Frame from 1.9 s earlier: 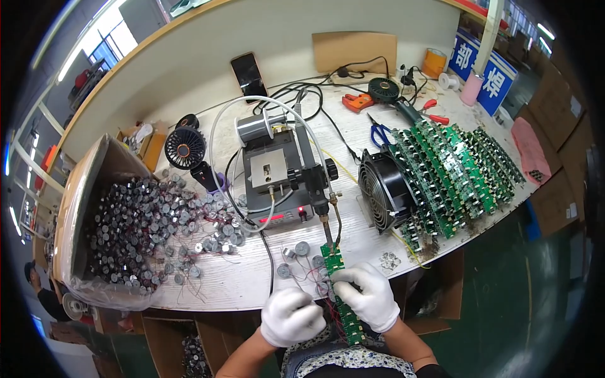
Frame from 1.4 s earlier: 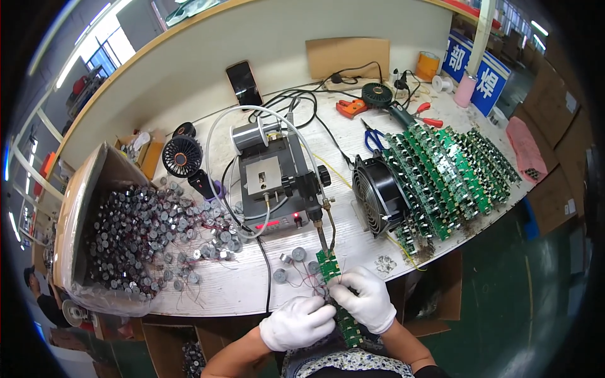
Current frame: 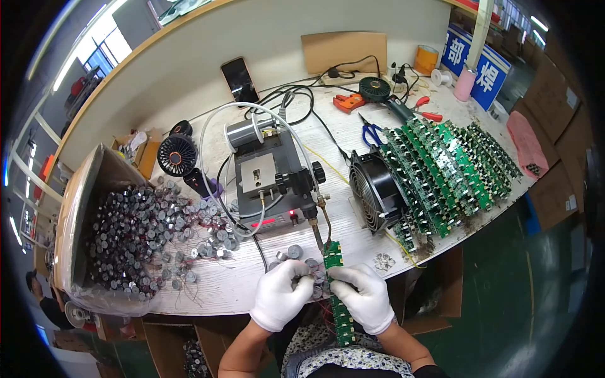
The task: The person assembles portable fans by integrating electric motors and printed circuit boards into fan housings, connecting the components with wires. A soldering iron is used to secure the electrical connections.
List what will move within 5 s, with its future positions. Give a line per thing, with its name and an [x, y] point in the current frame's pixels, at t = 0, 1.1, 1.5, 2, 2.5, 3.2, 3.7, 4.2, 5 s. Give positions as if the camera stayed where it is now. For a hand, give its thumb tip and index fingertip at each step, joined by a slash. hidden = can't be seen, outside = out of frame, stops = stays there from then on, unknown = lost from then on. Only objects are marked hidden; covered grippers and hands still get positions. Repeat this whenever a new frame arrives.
left hand: [309, 278]/[306, 272] [318, 282]/[314, 280] [264, 255]/[262, 251] [314, 265]/[313, 263] [315, 260]/[313, 262] [317, 259]/[317, 265] [317, 258]/[314, 261] stops
right hand: [335, 286]/[333, 271] [333, 291]/[329, 278] [338, 292]/[342, 261] [336, 290]/[346, 255] [333, 289]/[341, 255] [334, 287]/[344, 253] [332, 287]/[346, 253] [334, 288]/[344, 254] [335, 290]/[342, 256]

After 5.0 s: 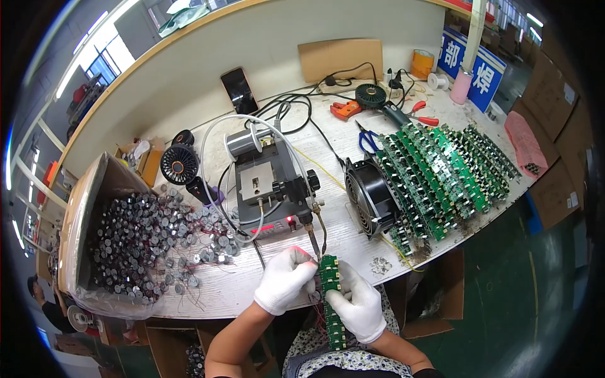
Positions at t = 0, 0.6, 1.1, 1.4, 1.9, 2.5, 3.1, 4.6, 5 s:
green circuit board strip with wired motors: [333, 302] [334, 301] [334, 303] [333, 305] [335, 304] [336, 303] [336, 305] [321, 333] [315, 346]
left hand: [314, 266]/[310, 267] [314, 265]/[311, 267] [315, 267]/[310, 268] [313, 269]/[310, 270] [313, 267]/[311, 268] [313, 266]/[311, 267] [313, 267]/[310, 269] [301, 336]/[299, 329] [287, 355]/[291, 350]
right hand: [333, 293]/[339, 260] [331, 294]/[338, 262] [332, 296]/[339, 264] [332, 296]/[337, 265] [332, 295]/[335, 264] [332, 293]/[336, 263] [332, 294]/[335, 265] [332, 311]/[329, 292] [334, 245]/[332, 237]

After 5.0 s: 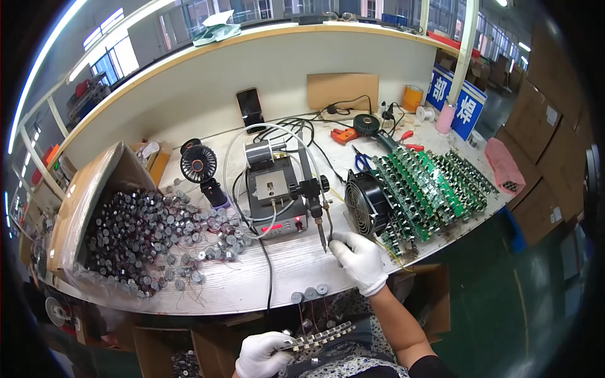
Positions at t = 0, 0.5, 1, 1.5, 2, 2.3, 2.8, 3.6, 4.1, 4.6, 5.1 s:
green circuit board strip with wired motors: [317, 338] [311, 340] [324, 355] [325, 341] [322, 331] [323, 337] [330, 329] [330, 321] [339, 326] [333, 327] [333, 323]
left hand: [290, 349]/[294, 343] [272, 346]/[272, 339] [296, 351]/[301, 348] [317, 341]/[319, 344] [313, 329]/[317, 337] [320, 338]/[327, 344] [336, 335]/[335, 338] [332, 325]/[335, 330] [343, 331]/[343, 333] [333, 334]/[337, 334] [335, 329]/[332, 330]
right hand: [335, 244]/[332, 239] [334, 240]/[333, 237] [335, 315]/[330, 298] [334, 347]/[329, 334] [334, 336]/[330, 326] [333, 338]/[328, 331] [338, 334]/[333, 325] [344, 326]/[342, 321] [341, 335]/[343, 324] [345, 333]/[341, 322] [344, 325]/[342, 320]

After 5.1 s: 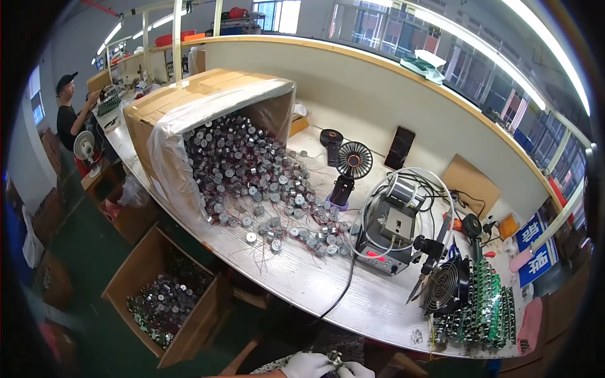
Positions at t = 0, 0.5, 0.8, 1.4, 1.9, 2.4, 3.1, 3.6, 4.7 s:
green circuit board strip with wired motors: [335, 360] [333, 363] [329, 358] [325, 359] [317, 359] [327, 348] [332, 354] [332, 348] [320, 341]
left hand: [334, 366]/[328, 365] [331, 371]/[328, 370] [326, 366]/[320, 367] [318, 359]/[319, 363] [318, 366]/[317, 369] [328, 355]/[318, 356] [333, 356]/[327, 360] [332, 353]/[324, 356] [323, 349]/[319, 352]
right hand: [342, 368]/[342, 362] [336, 370]/[341, 362] [334, 366]/[337, 357] [332, 373]/[334, 359] [330, 374]/[329, 367] [334, 363]/[335, 360] [341, 363]/[345, 355] [336, 362]/[342, 360] [326, 365]/[324, 362]

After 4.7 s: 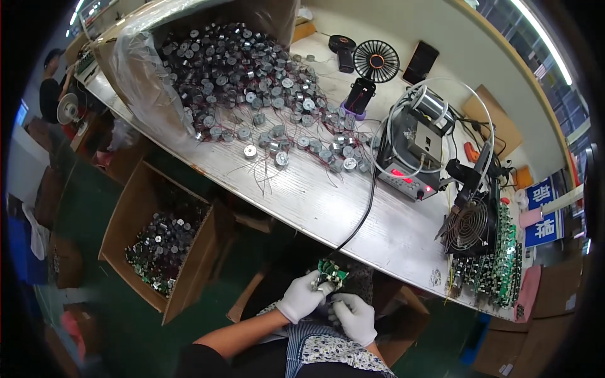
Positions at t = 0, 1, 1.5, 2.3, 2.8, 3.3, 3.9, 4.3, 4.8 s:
green circuit board strip with wired motors: [331, 274] [149, 232] [178, 219] hidden hidden hidden hidden hidden hidden
left hand: [334, 285]/[330, 288] [153, 248]/[150, 238] [179, 207]/[176, 205] [168, 203]/[166, 202] [170, 208]/[174, 195] [189, 212]/[175, 213] [181, 209]/[178, 209] [180, 187]/[174, 194] [292, 162]/[295, 152]
right hand: [337, 304]/[334, 299] [311, 292]/[306, 279] [307, 288]/[304, 277] [317, 291]/[315, 280] [329, 292]/[325, 283] [323, 287]/[322, 277] [314, 292]/[313, 282] [311, 295]/[308, 286] [311, 296]/[308, 287]

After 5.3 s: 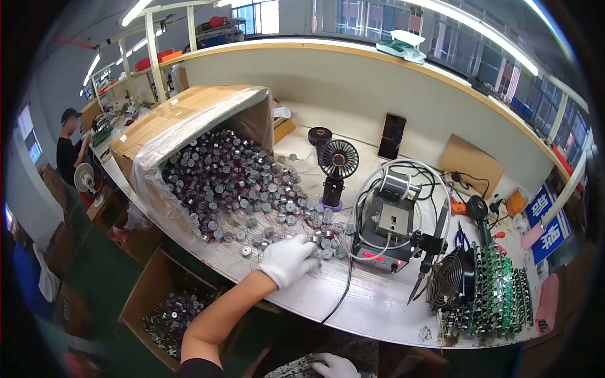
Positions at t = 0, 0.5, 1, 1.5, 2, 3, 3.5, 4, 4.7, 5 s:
green circuit board strip: hidden hidden [473, 286] [475, 285] [484, 278] [448, 356] [406, 310] stops
handful of small silver motors with wires: [306, 253] [298, 268] [296, 268] [298, 269] [302, 268] [303, 265] [296, 275] [353, 349] [362, 339] [367, 340]
left hand: [316, 263]/[313, 253] [311, 276]/[316, 263] [314, 280]/[315, 265] [315, 280]/[314, 271] [317, 277]/[316, 268] [314, 269]/[311, 250] [312, 283]/[303, 254] [358, 350]/[360, 338] [353, 330]/[363, 319] [359, 338]/[363, 332]
right hand: [315, 364]/[314, 357] [346, 364]/[345, 352] [463, 333]/[472, 324] [468, 321]/[469, 322] [481, 314]/[478, 315] [478, 368]/[468, 371] [406, 352]/[417, 348] [382, 367]/[386, 354] [370, 341]/[367, 335] [373, 343]/[372, 338]

